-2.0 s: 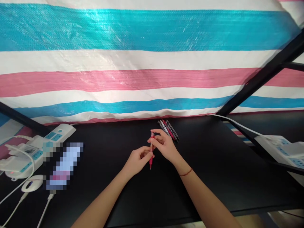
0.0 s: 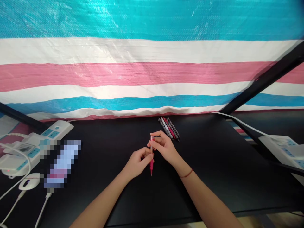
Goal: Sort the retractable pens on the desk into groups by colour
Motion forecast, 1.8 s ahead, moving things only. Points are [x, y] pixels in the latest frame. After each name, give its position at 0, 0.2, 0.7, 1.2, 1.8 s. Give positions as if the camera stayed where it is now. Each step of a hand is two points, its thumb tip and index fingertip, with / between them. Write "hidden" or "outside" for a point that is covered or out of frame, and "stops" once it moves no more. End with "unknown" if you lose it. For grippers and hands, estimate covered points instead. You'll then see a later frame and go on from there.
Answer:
red retractable pen: [152, 155] [151, 152] [151, 154] [139, 140] [177, 127]
left hand: [154, 154]/[152, 158] [153, 153]/[151, 157] [153, 153]/[151, 158] [144, 142]/[144, 142] [145, 145]/[145, 142]
right hand: [150, 141]/[150, 136] [150, 140]/[150, 132] [150, 141]/[150, 135] [143, 148]/[141, 143] [179, 130]/[178, 132]

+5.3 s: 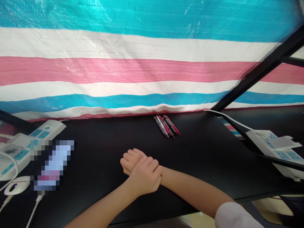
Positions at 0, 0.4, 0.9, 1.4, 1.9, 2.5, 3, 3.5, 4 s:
bunch of retractable pens: [165, 126] [165, 126] [165, 126] [162, 123] [157, 129] [141, 145] [141, 152] [144, 150] [140, 150]

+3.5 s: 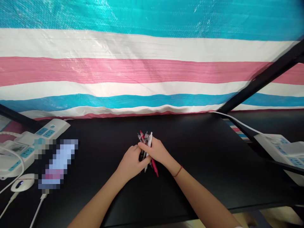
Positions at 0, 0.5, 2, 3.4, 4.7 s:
bunch of retractable pens: [147, 151] [142, 151] [139, 150] [136, 149] [136, 149]
left hand: [149, 155]/[146, 154] [141, 151]/[137, 140] [151, 175]/[149, 143] [137, 143]/[140, 140] [133, 141]/[134, 140]
right hand: [140, 144]/[144, 146] [145, 145]/[144, 138] [147, 143]/[147, 145] [151, 132]/[152, 131] [152, 136]/[151, 136]

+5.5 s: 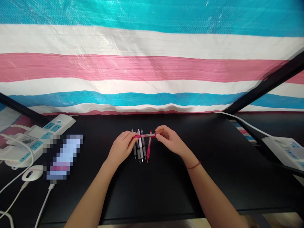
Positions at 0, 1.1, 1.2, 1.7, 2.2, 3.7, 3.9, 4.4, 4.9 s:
right hand: [156, 134]/[155, 134] [155, 134]/[156, 134] [155, 134]/[156, 131] [167, 125]/[166, 124] [167, 129]/[167, 127] [158, 131]/[157, 129] [157, 131]/[157, 130] [156, 134]/[155, 133] [156, 134]/[157, 138]

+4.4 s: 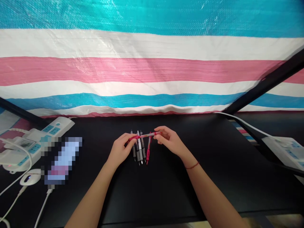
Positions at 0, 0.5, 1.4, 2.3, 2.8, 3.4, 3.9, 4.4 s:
red retractable pen: [145, 136] [145, 137] [145, 138] [146, 137] [147, 137] [153, 143] [155, 151] [154, 151]
left hand: [136, 139]/[138, 137] [135, 139]/[138, 138] [136, 140]/[139, 139] [135, 140]/[139, 140] [138, 141]/[140, 138] [154, 152]/[153, 150] [159, 154]/[156, 153] [159, 154]/[154, 154]
right hand: [155, 136]/[155, 135] [156, 136]/[156, 140] [155, 137]/[155, 139] [155, 137]/[153, 136] [156, 131]/[157, 140] [152, 138]/[153, 124] [152, 140]/[152, 130] [151, 140]/[151, 130]

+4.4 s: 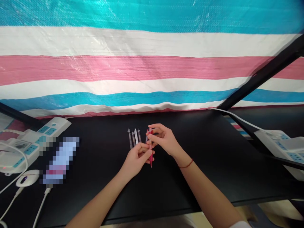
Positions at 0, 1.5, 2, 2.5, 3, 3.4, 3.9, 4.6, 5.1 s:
red retractable pen: [151, 148] [150, 145] [148, 139] [166, 124] [164, 123] stops
red retractable pen: [146, 139] [146, 139] [146, 139] [146, 139] [146, 139] [146, 139] [146, 139] [148, 150] [152, 139]
left hand: [155, 150]/[151, 151] [154, 149]/[150, 148] [150, 146]/[149, 144] [150, 150]/[152, 142] [150, 150]/[153, 145] [149, 150]/[152, 146] [145, 149]/[149, 147] [148, 154]/[147, 153] [143, 145]/[147, 140]
right hand: [148, 136]/[148, 127] [148, 135]/[148, 126] [145, 139]/[144, 138] [166, 125]/[166, 126] [167, 130]/[168, 131] [167, 129]/[168, 131] [154, 137]/[151, 134] [150, 145]/[148, 148] [160, 135]/[158, 134]

